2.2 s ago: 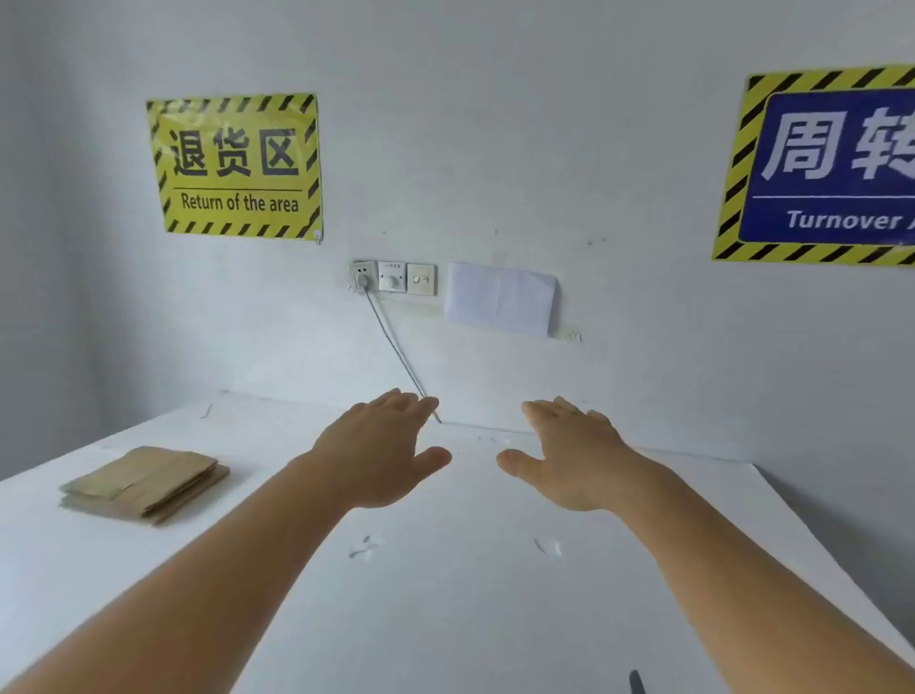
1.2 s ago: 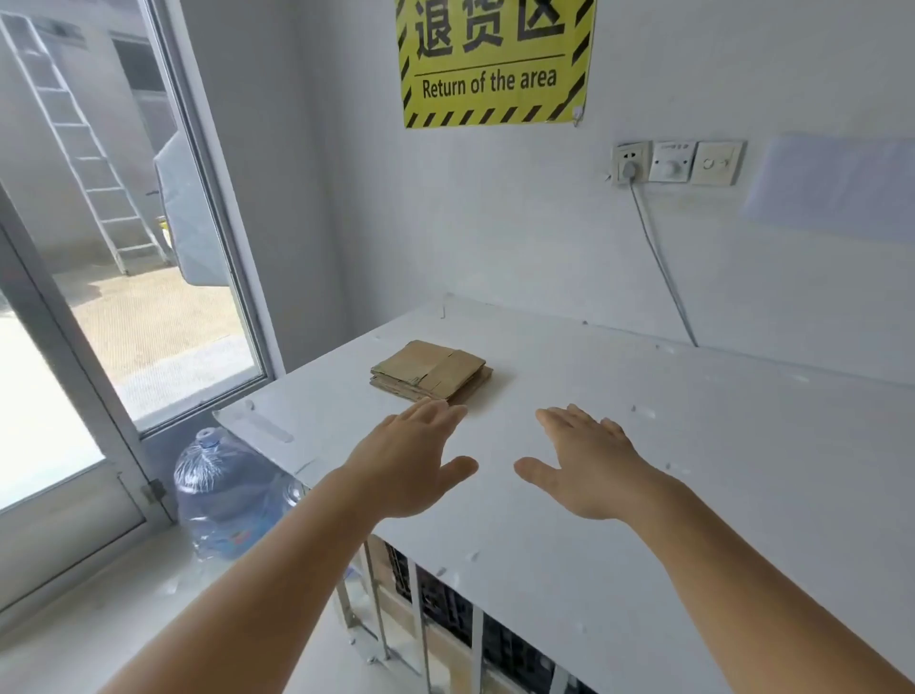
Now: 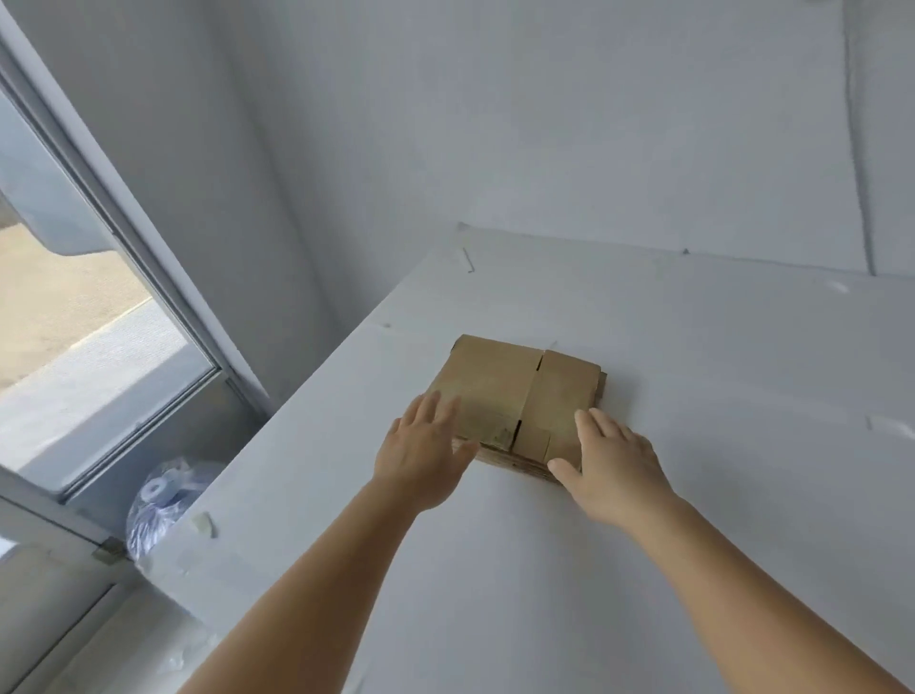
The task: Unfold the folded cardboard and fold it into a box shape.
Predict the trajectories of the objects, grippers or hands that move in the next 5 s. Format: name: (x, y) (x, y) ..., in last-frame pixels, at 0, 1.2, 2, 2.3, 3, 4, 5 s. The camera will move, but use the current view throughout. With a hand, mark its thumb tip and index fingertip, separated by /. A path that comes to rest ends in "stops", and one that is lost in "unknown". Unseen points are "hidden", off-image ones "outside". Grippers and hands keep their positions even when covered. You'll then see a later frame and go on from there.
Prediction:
small cardboard box: (515, 396) (654, 450) outside hidden hidden hidden outside
left hand: (474, 433)/(457, 385) (589, 503)/(577, 422) outside outside outside unknown
right hand: (551, 449)/(579, 401) (718, 533)/(783, 503) unknown

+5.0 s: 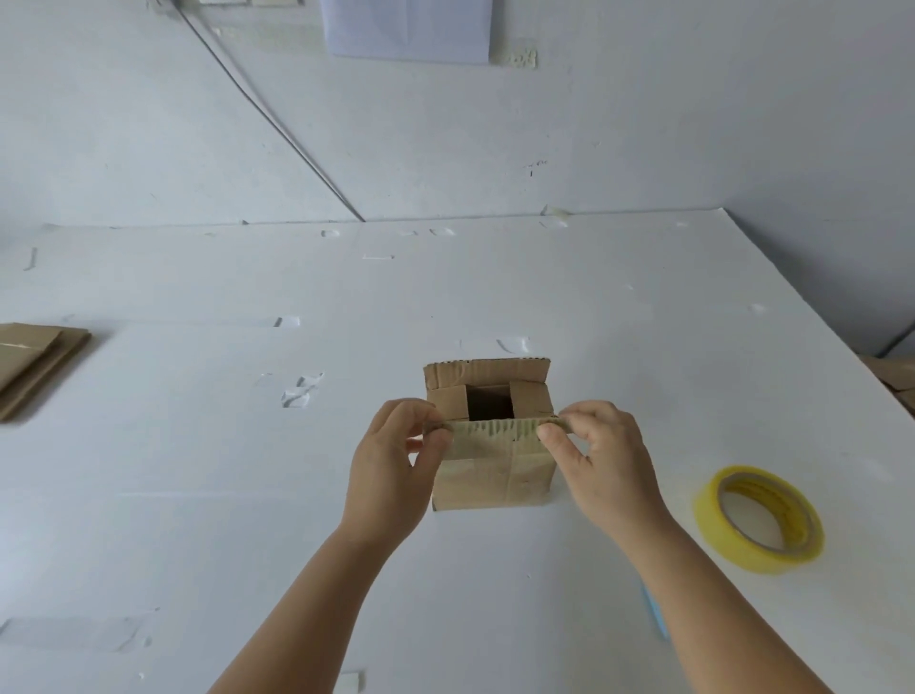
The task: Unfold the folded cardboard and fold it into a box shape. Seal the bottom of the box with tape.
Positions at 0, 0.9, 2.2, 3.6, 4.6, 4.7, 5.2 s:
small cardboard box: (490, 436) (495, 446) (526, 470) stops
yellow tape roll: (759, 518) (759, 518) (759, 518) (572, 367) (554, 378) stops
left hand: (437, 432)/(447, 426) (470, 430)/(474, 388) (542, 464)/(547, 419) (518, 406)/(515, 373) (509, 380)/(505, 408) (503, 384)/(495, 411) (497, 400)/(483, 411)
right hand: (544, 425)/(547, 425) (520, 432)/(518, 392) (693, 513)/(716, 457) (539, 411)/(555, 385) (515, 426)/(536, 400) (521, 422)/(571, 375) (559, 403)/(590, 346)

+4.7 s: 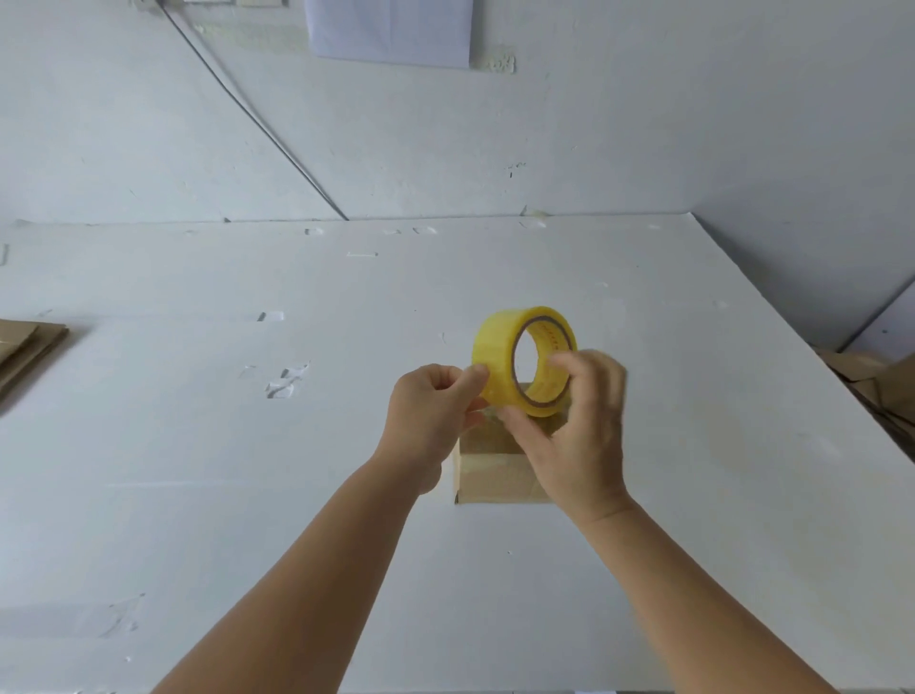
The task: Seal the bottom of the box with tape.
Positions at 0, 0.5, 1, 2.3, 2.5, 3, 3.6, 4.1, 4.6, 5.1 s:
yellow tape roll: (525, 361) (525, 356) (526, 363) (510, 374) (507, 376) (503, 377) (498, 378) (578, 380) (628, 418) (611, 445)
left hand: (482, 365)/(475, 391) (476, 381)/(463, 391) (451, 386)/(457, 388) (421, 426)/(421, 422) (425, 426)/(420, 427) (434, 408)/(435, 387) (517, 457)/(481, 379) (511, 456)/(467, 357) (510, 456)/(472, 362) (512, 449)/(485, 363)
right hand: (499, 400)/(545, 356) (534, 382)/(563, 329) (540, 371)/(553, 334) (538, 376)/(533, 327) (537, 379)/(531, 328) (534, 381)/(532, 325) (503, 378)/(512, 323) (565, 328)/(554, 330) (595, 378)/(593, 383) (581, 400)/(580, 407)

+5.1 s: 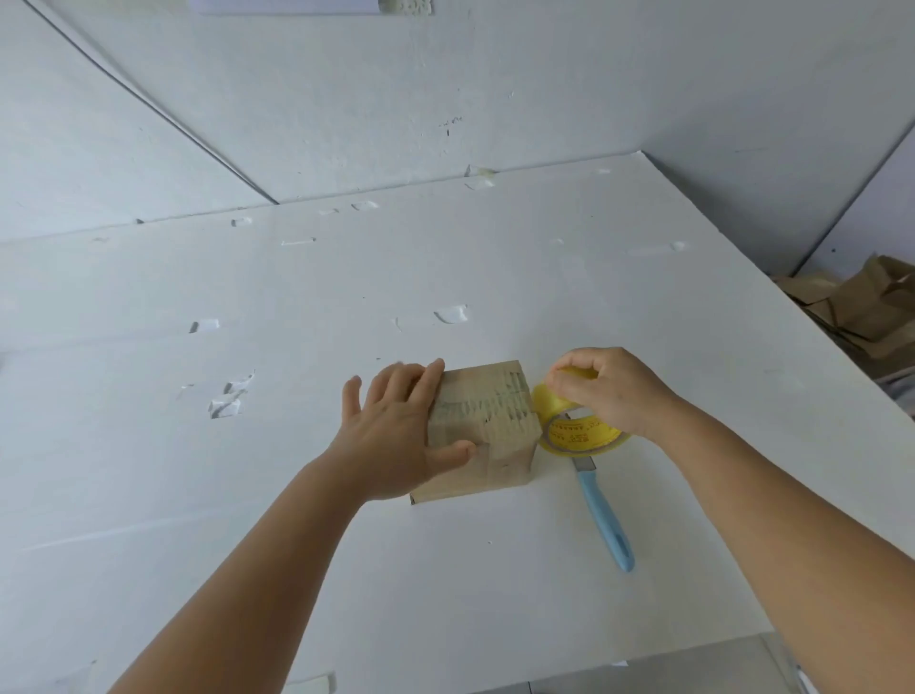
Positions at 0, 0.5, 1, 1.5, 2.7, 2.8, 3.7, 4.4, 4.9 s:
small cardboard box: (475, 429) (418, 451) (375, 458) (378, 458) (407, 479) (407, 479) (407, 479) (407, 479) (414, 482)
yellow tape roll: (580, 415) (535, 422) (512, 431) (533, 425) (537, 386) (538, 385) (534, 371) (532, 345) (523, 342)
knife with blue handle: (595, 494) (595, 494) (595, 494) (595, 494) (595, 494) (595, 494) (587, 464) (559, 459) (535, 464)
left hand: (475, 440)/(436, 350) (505, 449)/(503, 354) (479, 446)/(458, 373) (495, 434)/(457, 367) (501, 395)/(510, 386) (501, 394)/(509, 383) (507, 384)/(508, 373) (502, 378)/(505, 356) (500, 377)/(501, 358)
right hand: (543, 376)/(543, 383) (509, 378)/(505, 400) (484, 402)/(483, 410) (505, 385)/(537, 415) (592, 406)/(595, 398) (567, 454)/(587, 443) (539, 423)/(543, 434) (511, 416)/(512, 433) (467, 394)/(462, 418)

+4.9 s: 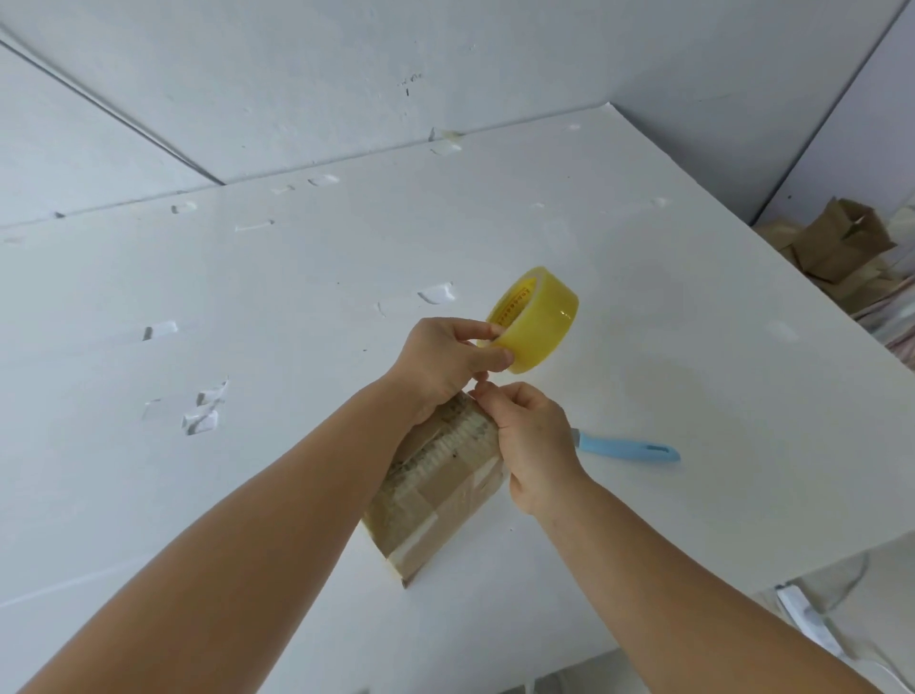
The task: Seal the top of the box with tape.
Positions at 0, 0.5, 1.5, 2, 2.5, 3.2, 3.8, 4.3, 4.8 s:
yellow tape roll: (532, 319) (413, 260) (369, 327) (445, 311) (482, 324) (492, 337) (564, 385) (552, 392) (535, 403)
left hand: (511, 359)/(508, 339) (410, 311)/(403, 295) (375, 373)/(369, 357) (415, 364)/(425, 350) (430, 374)/(422, 381) (396, 380)/(393, 365) (365, 391)/(371, 379) (361, 394)/(364, 380) (390, 402)/(385, 396)
right hand: (477, 380)/(476, 408) (472, 392)/(489, 417) (460, 387)/(437, 380) (457, 294)/(431, 276) (531, 328)/(489, 270) (519, 259)/(517, 302) (533, 329)/(566, 353) (518, 341)/(550, 364) (507, 357)/(534, 380)

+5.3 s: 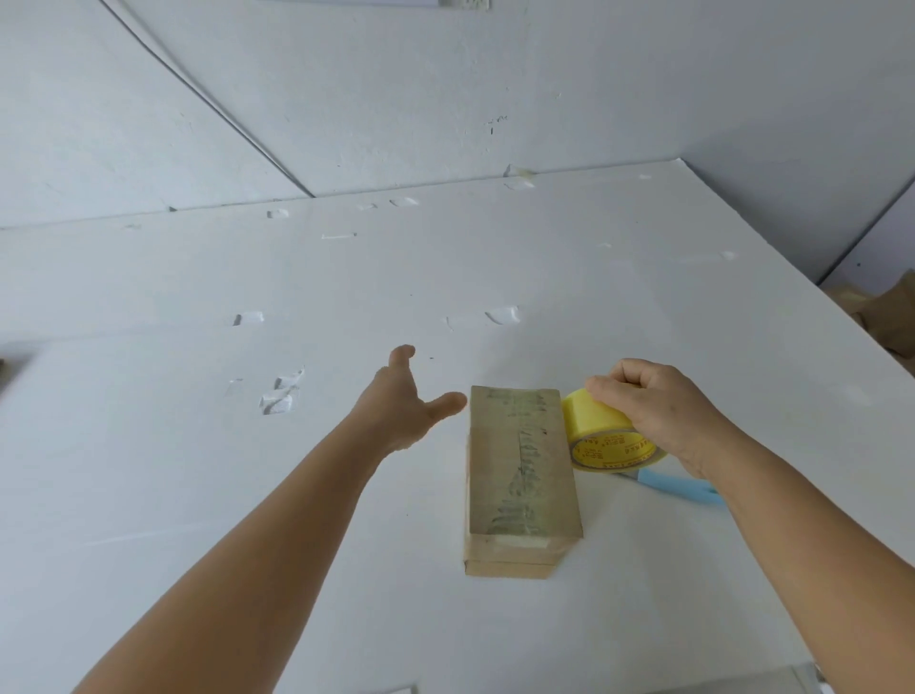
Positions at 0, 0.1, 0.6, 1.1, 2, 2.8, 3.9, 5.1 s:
small cardboard box: (520, 479) (520, 479) (508, 485) (509, 494) (558, 485) (558, 485) (558, 485) (551, 483)
yellow tape roll: (612, 428) (610, 431) (595, 435) (590, 431) (618, 440) (602, 381) (615, 364) (575, 300)
knife with blue handle: (658, 481) (658, 481) (658, 481) (658, 481) (658, 481) (658, 464) (669, 466) hidden
left hand: (460, 389)/(413, 349) (444, 377)/(411, 350) (509, 386)/(488, 370) (552, 401)/(555, 383) (600, 429)/(609, 430) (563, 398)/(568, 392) (576, 378)/(586, 379) (545, 330)/(549, 325)
right hand: (585, 380)/(606, 404) (584, 382)/(605, 406) (576, 386)/(594, 410) (585, 380)/(596, 417) (617, 383)/(627, 417) (634, 449)/(621, 449) (588, 429)/(592, 435) (539, 417)/(544, 439)

